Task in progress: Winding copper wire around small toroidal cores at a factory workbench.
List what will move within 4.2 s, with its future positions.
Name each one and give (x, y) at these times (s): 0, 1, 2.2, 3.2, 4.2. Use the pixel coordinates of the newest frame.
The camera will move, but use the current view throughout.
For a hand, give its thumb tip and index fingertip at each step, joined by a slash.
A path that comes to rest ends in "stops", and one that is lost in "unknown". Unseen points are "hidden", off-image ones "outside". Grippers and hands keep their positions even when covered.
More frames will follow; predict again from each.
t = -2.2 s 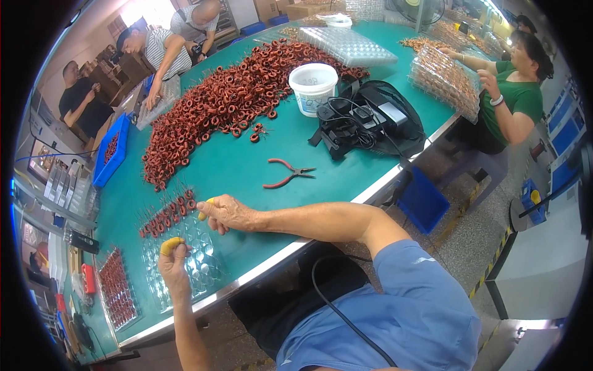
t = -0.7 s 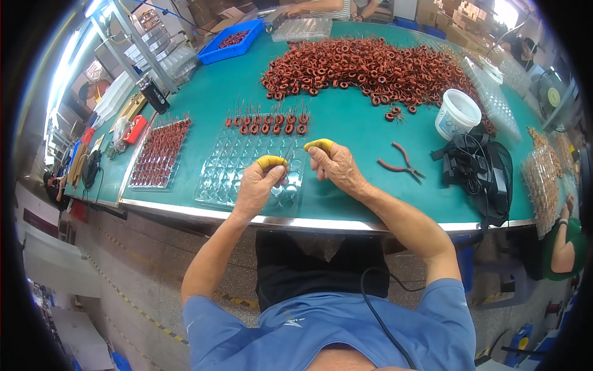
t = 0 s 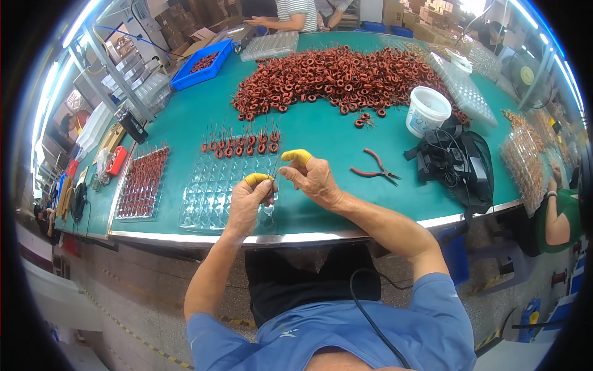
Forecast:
red wire-wound toroidal coil: (270, 189) (267, 185) (280, 182) (217, 145) (212, 158)
left hand: (268, 181)/(274, 182) (268, 178)/(269, 175) (282, 181)/(280, 176) (292, 213)/(282, 200) (276, 231)/(273, 220)
right hand: (282, 171)/(285, 159) (287, 162)/(289, 158) (280, 173)/(278, 167) (210, 141)/(212, 140) (330, 119)/(334, 114)

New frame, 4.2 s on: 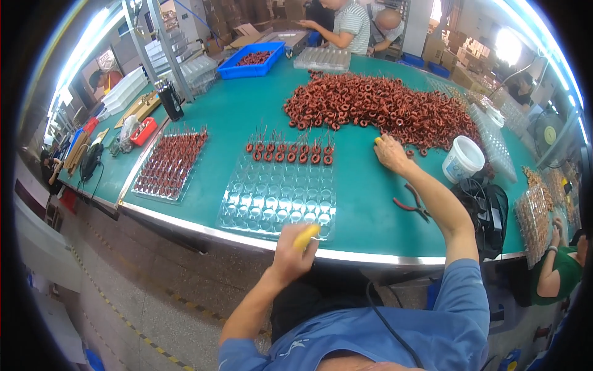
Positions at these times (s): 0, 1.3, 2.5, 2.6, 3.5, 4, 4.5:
red wire-wound toroidal coil: hidden hidden (391, 97) (395, 94) (330, 129) (341, 154) (351, 138)
left hand: (317, 245)/(318, 234) (302, 298)/(299, 286) (292, 270)/(294, 263) (294, 267)/(297, 260) (332, 134)/(332, 121) (346, 157)/(348, 148) (354, 138)/(355, 134)
right hand: (376, 147)/(380, 143) (393, 144)/(395, 141) (388, 94)/(392, 93) (391, 92)/(395, 92) (337, 145)/(338, 125) (348, 135)/(342, 135) (365, 120)/(357, 118)

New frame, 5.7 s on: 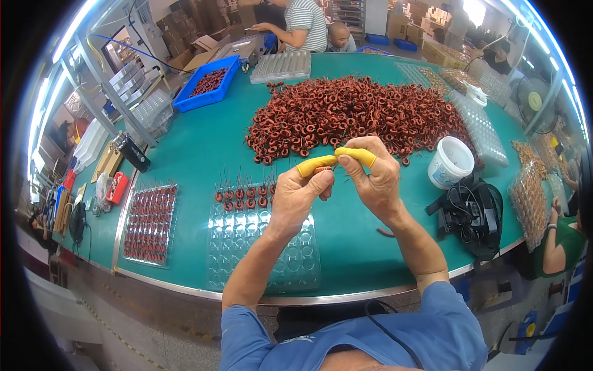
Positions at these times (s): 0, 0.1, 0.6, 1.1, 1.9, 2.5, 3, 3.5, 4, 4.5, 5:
red wire-wound toroidal coil: (323, 171) (325, 173) (326, 171) (311, 166) (312, 166) (308, 166) (309, 171) (310, 167) (316, 170) (326, 176) (326, 177)
left hand: (331, 173)/(337, 165) (331, 174)/(338, 165) (323, 167)/(332, 169) (315, 161)/(322, 159) (319, 167)/(319, 151) (318, 171)/(321, 160) (310, 166)/(323, 166) (319, 168)/(324, 159) (323, 169)/(329, 164) (328, 172)/(339, 171) (328, 171)/(334, 158)
right hand: (341, 158)/(343, 151) (339, 160)/(343, 152) (339, 168)/(341, 161) (346, 152)/(335, 150) (339, 155)/(329, 158) (339, 159)/(330, 147) (337, 161)/(333, 153) (342, 151)/(333, 147) (336, 158)/(334, 149) (348, 161)/(342, 163) (349, 147)/(339, 155)

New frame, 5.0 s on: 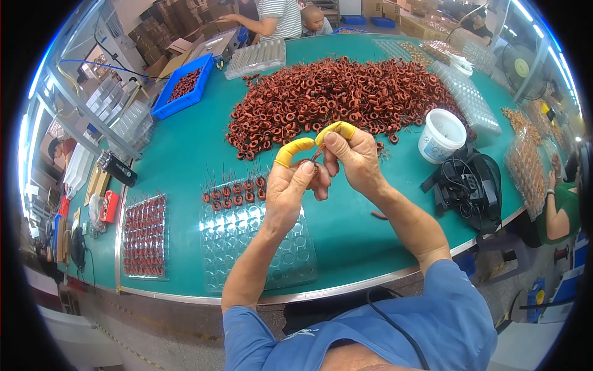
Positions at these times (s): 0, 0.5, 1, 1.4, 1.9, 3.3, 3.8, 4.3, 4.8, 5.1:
red wire-wound toroidal coil: (308, 167) (299, 158) (303, 162) (303, 165) (298, 160) (313, 157) (330, 145) (203, 205) stops
left hand: (308, 161)/(314, 145) (306, 159)/(300, 145) (312, 173)/(305, 155) (316, 170)/(300, 153) (297, 158)/(298, 139) (309, 157)/(314, 142) (325, 163)/(306, 140) (337, 200)/(326, 171) (329, 190)/(328, 171) (346, 192)/(349, 179)
right hand: (328, 132)/(319, 142) (327, 128)/(321, 141) (316, 144)/(320, 158) (319, 152)/(325, 157) (315, 144)/(312, 144) (319, 149)/(312, 132) (333, 135)/(331, 128) (200, 200)/(201, 196) (206, 197)/(210, 188) (298, 142)/(298, 125)

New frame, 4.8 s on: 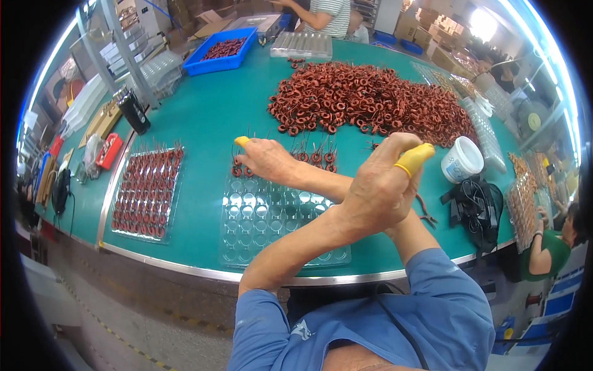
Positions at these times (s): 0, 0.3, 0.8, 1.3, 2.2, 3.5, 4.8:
red wire-wound toroidal coil: hidden hidden hidden (386, 126) (375, 143) (384, 154) (384, 145)
left hand: (419, 168)/(428, 152) (422, 176)/(432, 164) (408, 168)/(416, 158) (385, 144)/(387, 131) (383, 139)/(386, 137) (400, 157)/(396, 162) (385, 138)/(391, 139)
right hand: (243, 158)/(248, 151) (349, 130)/(353, 115) (367, 146)/(370, 145) (388, 121)/(384, 124) (393, 124)/(389, 116) (396, 138)/(386, 136) (402, 136)/(406, 131)

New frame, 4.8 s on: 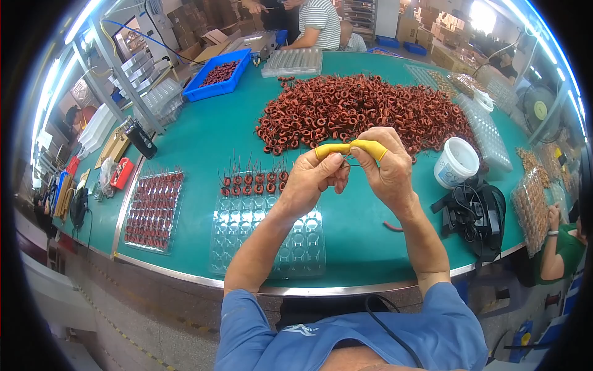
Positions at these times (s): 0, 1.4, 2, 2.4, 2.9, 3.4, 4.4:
red wire-wound toroidal coil: (337, 161) (327, 157) (318, 146) (320, 147) (327, 153) (321, 152) (331, 161)
left hand: (337, 154)/(349, 153) (333, 151)/(339, 152) (330, 149)/(330, 132) (332, 150)/(330, 132) (337, 158)/(337, 140) (331, 153)/(335, 142) (339, 161)/(338, 152)
right hand: (356, 150)/(359, 143) (362, 140)/(348, 141) (366, 134)/(355, 125) (347, 147)/(340, 147) (362, 137)/(347, 147) (354, 143)/(352, 132) (355, 151)/(357, 154)

